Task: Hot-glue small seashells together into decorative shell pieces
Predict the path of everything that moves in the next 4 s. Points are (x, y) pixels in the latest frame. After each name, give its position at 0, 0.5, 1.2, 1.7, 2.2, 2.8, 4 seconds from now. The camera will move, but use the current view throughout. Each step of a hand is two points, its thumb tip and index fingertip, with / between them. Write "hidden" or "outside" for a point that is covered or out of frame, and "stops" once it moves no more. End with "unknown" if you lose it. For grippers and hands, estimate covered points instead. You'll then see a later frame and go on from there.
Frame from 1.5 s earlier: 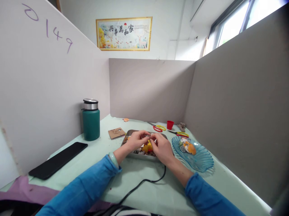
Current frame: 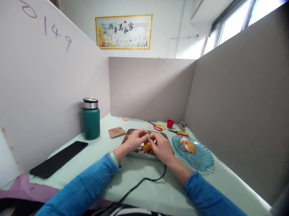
yellow hot glue gun: (148, 146) (148, 146) (148, 146) (148, 146) (148, 146) (148, 146) (157, 135)
small seashell piece: (148, 136) (149, 136) (150, 136) (149, 136) (149, 137) (149, 136) (141, 129)
left hand: (149, 136)/(149, 136) (149, 137)/(150, 136) (150, 137)/(150, 136) (149, 137)/(149, 137) (150, 137)/(150, 136) (150, 136)/(149, 136) (142, 128)/(140, 127)
right hand: (151, 139)/(151, 140) (151, 139)/(151, 140) (152, 139)/(152, 140) (151, 140)/(151, 141) (152, 139)/(151, 140) (151, 139)/(151, 140) (154, 136)/(156, 134)

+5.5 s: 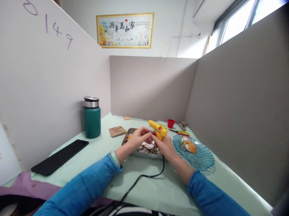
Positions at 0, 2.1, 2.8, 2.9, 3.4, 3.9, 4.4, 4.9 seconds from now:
small seashell piece: (150, 134) (143, 127) stops
left hand: (152, 134)/(150, 133) (142, 126)/(142, 124) stops

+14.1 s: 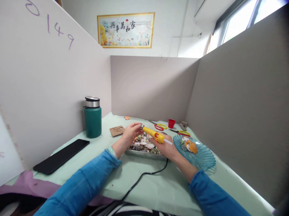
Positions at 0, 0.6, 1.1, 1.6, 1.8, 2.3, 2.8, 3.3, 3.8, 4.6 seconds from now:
yellow hot glue gun: (154, 134) (157, 132) (153, 141) (152, 142) (152, 145) stops
small seashell piece: (142, 126) (143, 126) (144, 128) (147, 131) (150, 132) stops
left hand: (142, 125)/(141, 124) (142, 125)/(141, 125) (144, 127)/(143, 126) (147, 130)/(146, 130) (150, 132)/(148, 132) (152, 137)/(150, 136) (150, 134)/(149, 136) (150, 133)/(150, 136) (149, 132)/(150, 132) (150, 136)/(150, 132)
right hand: (152, 138)/(155, 141) (154, 136)/(156, 138) (153, 144)/(157, 142) (152, 144)/(156, 142) (154, 134)/(154, 135) (153, 135)/(153, 137) (154, 136)/(153, 138) (154, 137)/(153, 138) (156, 135)/(154, 133) (154, 136)/(154, 138)

